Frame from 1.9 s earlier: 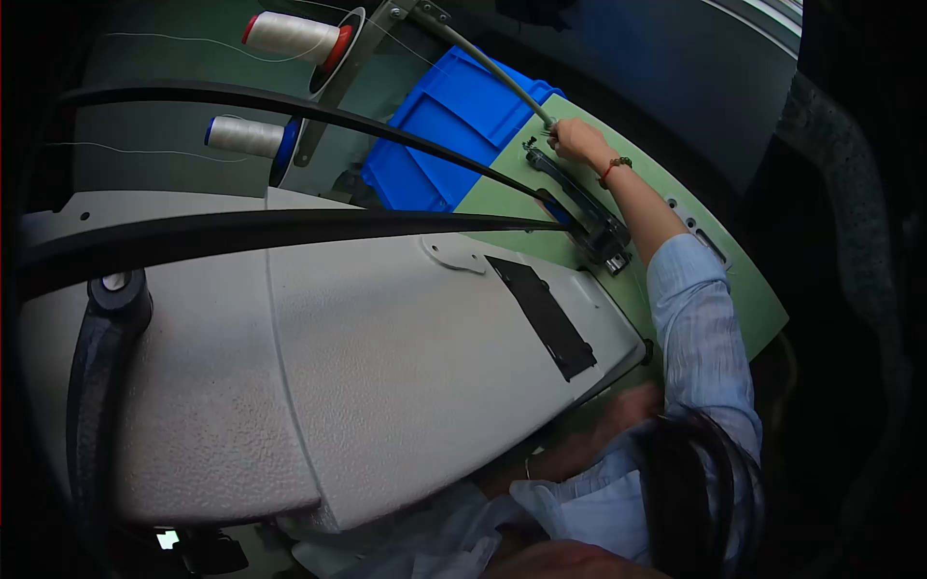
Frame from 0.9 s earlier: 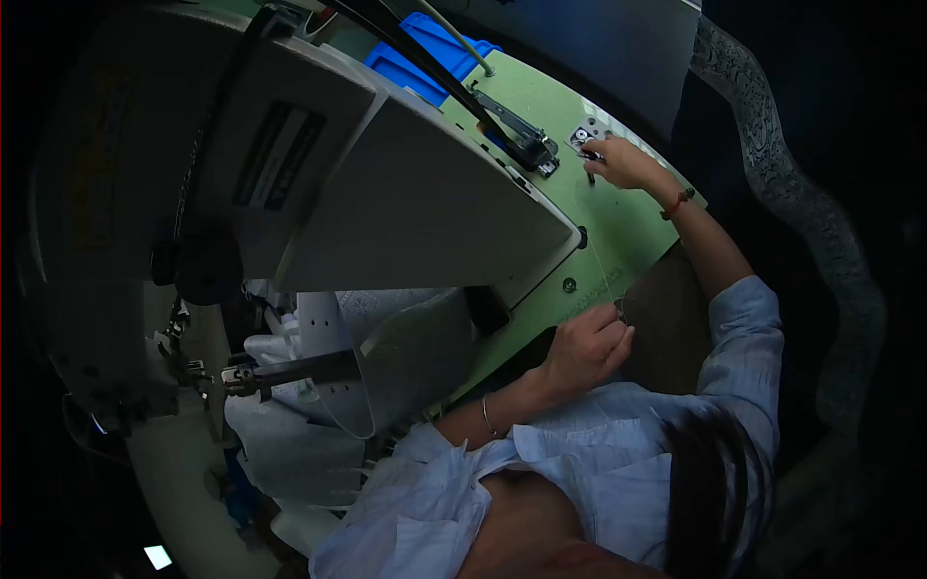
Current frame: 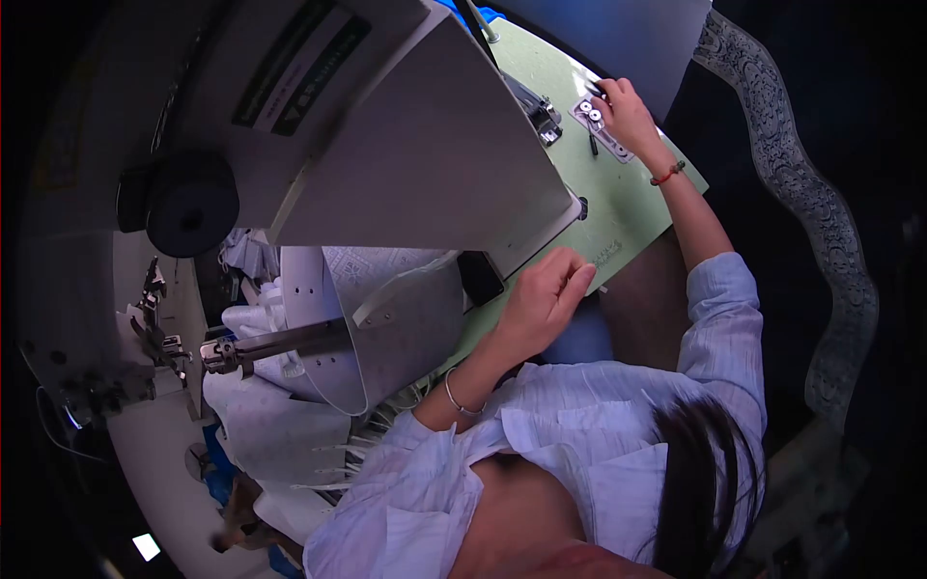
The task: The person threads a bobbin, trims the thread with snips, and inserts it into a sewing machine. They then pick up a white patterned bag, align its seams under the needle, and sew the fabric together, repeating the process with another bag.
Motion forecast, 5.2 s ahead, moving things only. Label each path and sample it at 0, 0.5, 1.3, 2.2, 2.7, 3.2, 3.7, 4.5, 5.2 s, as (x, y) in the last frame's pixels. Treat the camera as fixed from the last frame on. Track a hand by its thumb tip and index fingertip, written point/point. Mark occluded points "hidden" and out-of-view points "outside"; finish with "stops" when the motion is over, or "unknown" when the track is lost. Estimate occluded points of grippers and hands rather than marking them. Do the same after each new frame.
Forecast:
black thread snips: (597, 90) (547, 344) (735, 314) (557, 386) hidden hidden hidden hidden (481, 395)
bobbin of white thread: hidden (483, 329) (680, 270) (514, 372) hidden hidden hidden (432, 425) (455, 426)
left hand: (588, 274)/(576, 272) (435, 319)/(466, 249) (500, 282)/(516, 245) (502, 340)/(504, 321) (454, 456)/(450, 439) (436, 453)/(431, 436) (422, 441)/(418, 430) (436, 434)/(428, 426) (453, 432)/(446, 421)
right hand: (595, 100)/(601, 88) (516, 340)/(499, 321) (685, 286)/(691, 256) (520, 380)/(516, 368) (460, 409)/(453, 406) (439, 431)/(436, 428) (421, 418)/(421, 415) (450, 413)/(445, 411) (463, 403)/(460, 399)

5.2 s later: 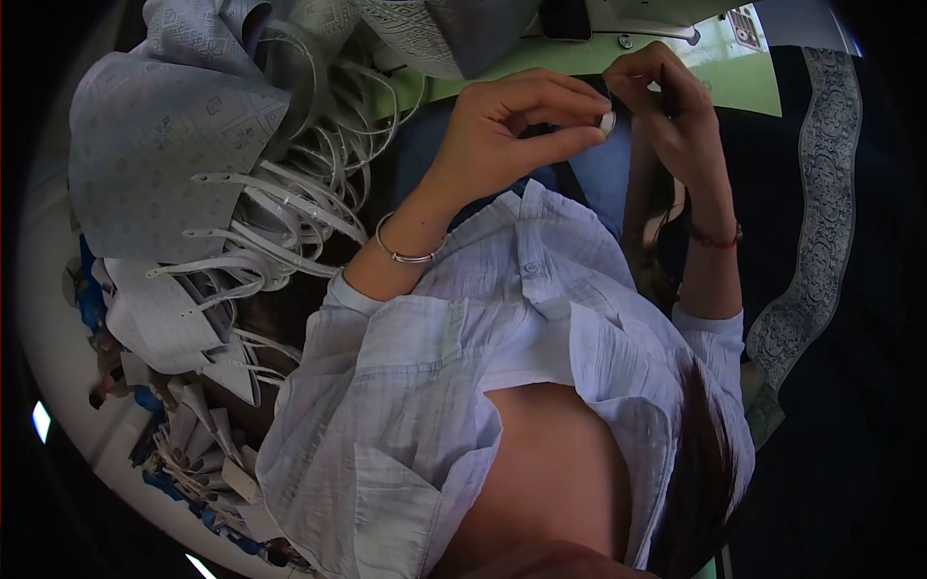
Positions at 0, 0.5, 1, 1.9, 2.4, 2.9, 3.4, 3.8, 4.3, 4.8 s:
black thread snips: (663, 101) (661, 151) (647, 124) (673, 144) (687, 154) (733, 140) (665, 146) (663, 165) (685, 180) (713, 213)
bobbin of white thread: (607, 123) (584, 107) (607, 123) (555, 80) (558, 96) (584, 196) (585, 165) (611, 162) (637, 158) (660, 163)
left hand: (584, 136)/(595, 107) (571, 129)/(580, 101) (585, 142)/(598, 117) (519, 77)/(539, 57) (527, 88)/(552, 75) (567, 195)/(588, 180) (579, 171)/(588, 156) (608, 167)/(613, 154) (633, 165)/(640, 150) (655, 168)/(661, 152)
right hand: (606, 103)/(606, 94) (611, 142)/(609, 128) (613, 121)/(611, 115) (622, 138)/(625, 132) (659, 143)/(665, 134) (722, 121)/(707, 160) (660, 162)/(669, 163) (657, 173)/(667, 162) (683, 194)/(691, 184) (686, 194)/(696, 161)

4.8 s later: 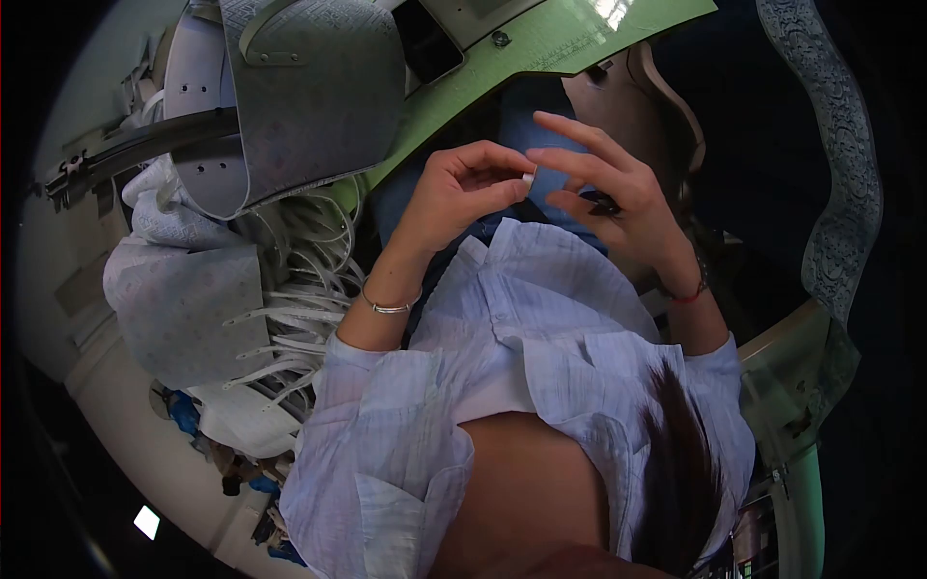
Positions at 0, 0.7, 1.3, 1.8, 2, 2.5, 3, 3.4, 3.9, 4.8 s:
black thread snips: (601, 204) (614, 123) (618, 132) (553, 172) (503, 194) (274, 298) (220, 211) (187, 206) (126, 171) (79, 177)
bobbin of white thread: (529, 177) (565, 99) (560, 104) (430, 138) (339, 219) (227, 278) hidden hidden hidden hidden
metal bobbin case: (500, 39) (523, 56) (551, 78) (445, 134) (372, 188) (261, 238) (236, 220) (220, 186) (234, 178) (140, 257)
left hand: (522, 188)/(527, 164) (510, 43)/(507, 23) (536, 72)/(546, 58) (426, 177)/(414, 121) (344, 244)/(319, 196) (234, 291)/(213, 264) (196, 272)/(182, 235) (178, 237)/(175, 199) (198, 229)/(187, 194) (123, 314)/(104, 286)
right hand: (560, 200)/(548, 160) (577, 106)/(579, 99) (570, 116)/(576, 110) (463, 161)/(476, 151) (409, 186)/(420, 184) (251, 304)/(275, 301) (198, 195)/(222, 219) (175, 203)/(197, 219) (123, 169)/(142, 180) (72, 181)/(86, 194)

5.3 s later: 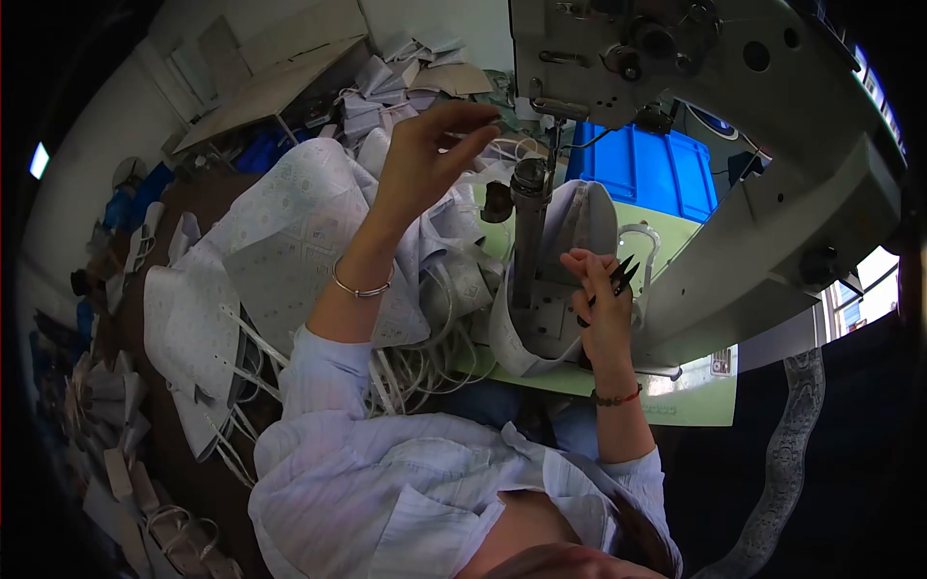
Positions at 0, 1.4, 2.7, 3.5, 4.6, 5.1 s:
black thread snips: (617, 282) (788, 350) (754, 312) hidden (587, 183) (593, 185)
metal bobbin case: (490, 122) (535, 180) (532, 180) (538, 175) stops
left hand: (487, 134)/(487, 117) (523, 180)/(534, 164) (524, 170)/(520, 161) (525, 186)/(521, 165) (526, 179)/(526, 160) (528, 176)/(530, 153)
right hand: (596, 257)/(586, 264) (778, 322)/(765, 329) (720, 291)/(724, 289) (575, 182)/(569, 171) (573, 159)/(558, 148) (581, 153)/(563, 144)

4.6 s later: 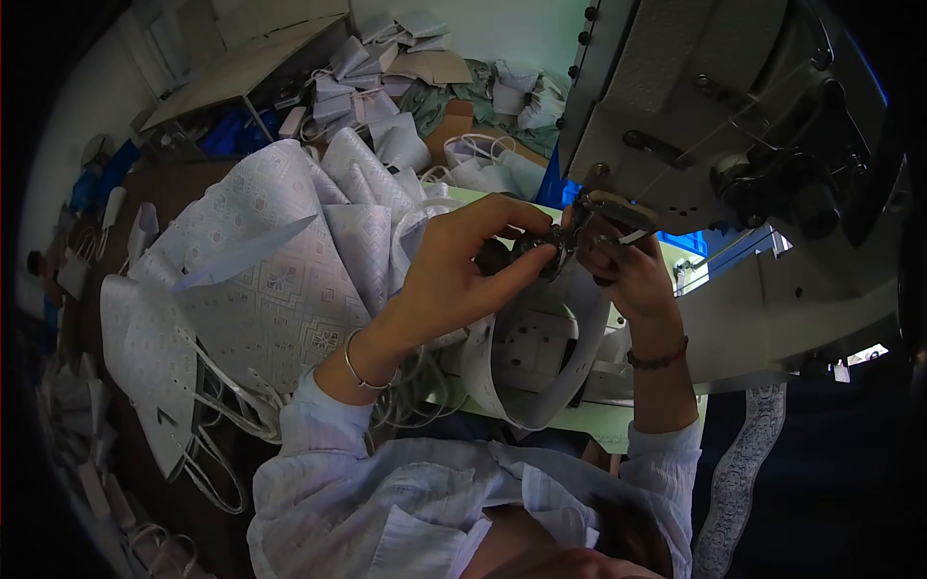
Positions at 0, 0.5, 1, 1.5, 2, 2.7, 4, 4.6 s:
black thread snips: (608, 263) (612, 261) (614, 264) (612, 266) (603, 251) (627, 269) hidden hidden
left hand: (538, 257)/(540, 230) (544, 256)/(547, 224) (549, 261)/(549, 217) (545, 264)/(551, 207) (543, 238)/(541, 188) (520, 236)/(515, 218) (552, 360)/(547, 355) (558, 371)/(549, 373)
right hand: (596, 230)/(579, 212) (605, 220)/(582, 202) (606, 216)/(580, 199) (602, 214)/(580, 213) (595, 208)/(573, 189) (589, 253)/(589, 242) unknown

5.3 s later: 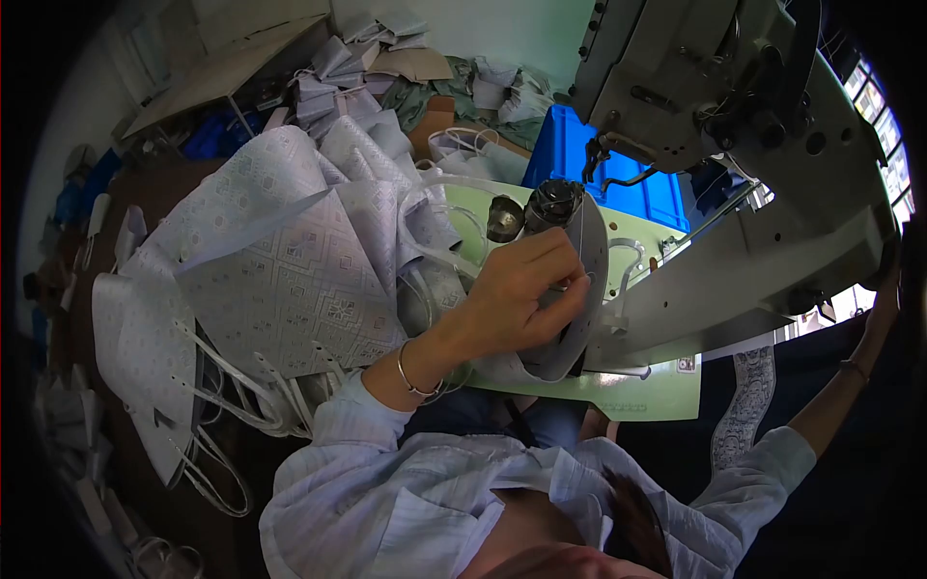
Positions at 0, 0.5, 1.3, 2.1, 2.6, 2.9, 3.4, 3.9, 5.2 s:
black thread snips: hidden hidden (641, 220) (666, 274) (677, 259) (734, 276) (793, 296) (826, 309) (620, 212)
domed metal hook cover: (504, 219) (504, 219) (504, 219) (496, 190) (511, 183) (510, 186) (508, 186) (518, 187) (555, 192)
left hand: (578, 283)/(572, 285) (625, 373)/(622, 368) (553, 308)/(564, 279) (497, 223)/(487, 176) (510, 214)/(503, 162) (507, 214)/(501, 161) (505, 213)/(498, 172) (517, 209)/(512, 167) (539, 264)/(540, 205)
right hand: (899, 261)/(902, 256) (893, 304)/(897, 301) (615, 200)/(614, 199) (633, 275)/(618, 276) (682, 257)/(681, 238) (890, 296)/(901, 281) (884, 281)/(887, 275) (860, 283)/(857, 278) (581, 214)/(570, 191)

